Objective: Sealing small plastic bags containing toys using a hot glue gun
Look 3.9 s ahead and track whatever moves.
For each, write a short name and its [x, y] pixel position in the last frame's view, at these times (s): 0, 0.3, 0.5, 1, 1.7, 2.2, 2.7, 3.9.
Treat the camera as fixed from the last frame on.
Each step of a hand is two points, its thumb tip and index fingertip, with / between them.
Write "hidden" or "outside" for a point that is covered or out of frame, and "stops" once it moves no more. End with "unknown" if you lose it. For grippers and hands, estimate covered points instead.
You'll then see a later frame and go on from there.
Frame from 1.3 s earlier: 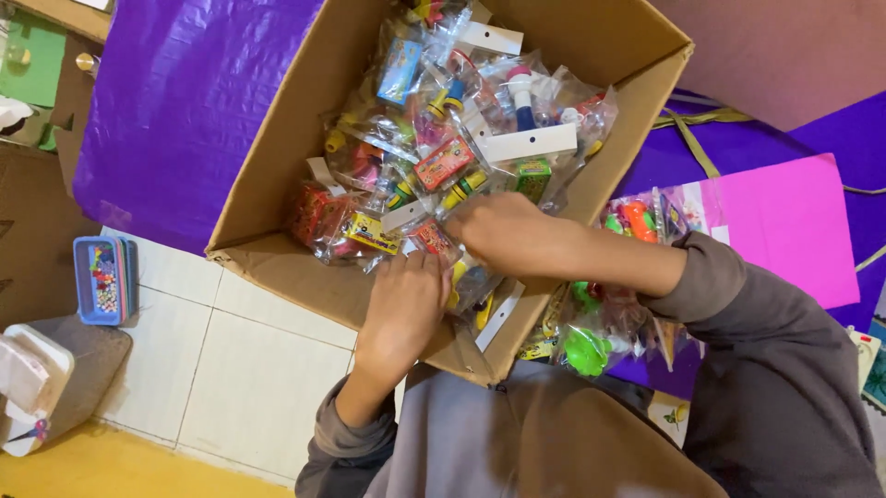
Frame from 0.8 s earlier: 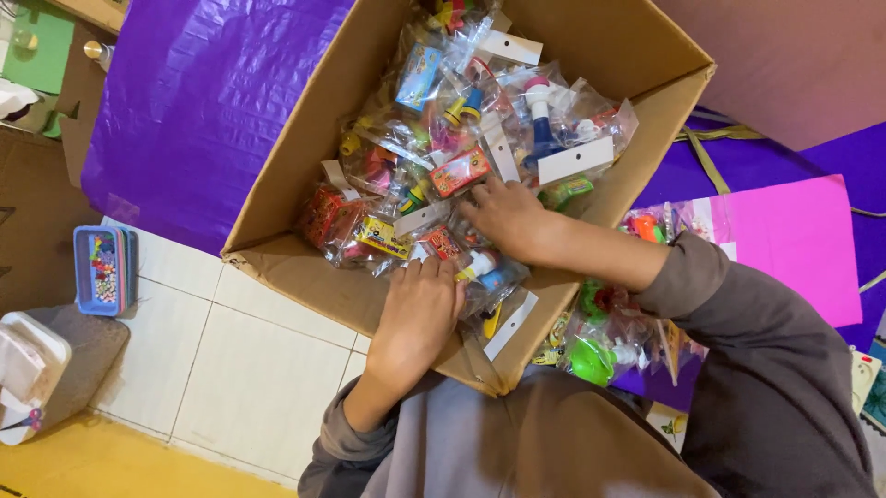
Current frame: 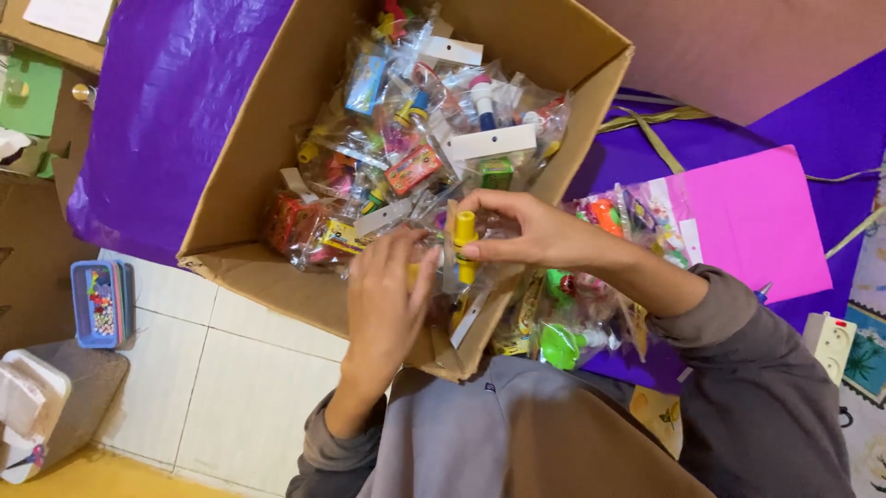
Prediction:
yellow toy in clear plastic bag: [464, 246] [524, 261] [564, 292] [657, 320] [705, 317] [676, 294] [661, 281] [657, 278]
left hand: [438, 252]/[425, 234] [509, 276]/[507, 265] [547, 291]/[544, 291] [648, 342]/[623, 285] [670, 311]/[664, 300] [649, 300]/[646, 287] [650, 293]/[639, 282] [647, 288]/[640, 264]
right hand: [465, 256]/[454, 232] [523, 277]/[513, 237] [564, 292]/[553, 261] [672, 311]/[680, 295] [730, 325]/[725, 306] [687, 314]/[684, 284] [675, 295]/[675, 281] [675, 303]/[673, 272]

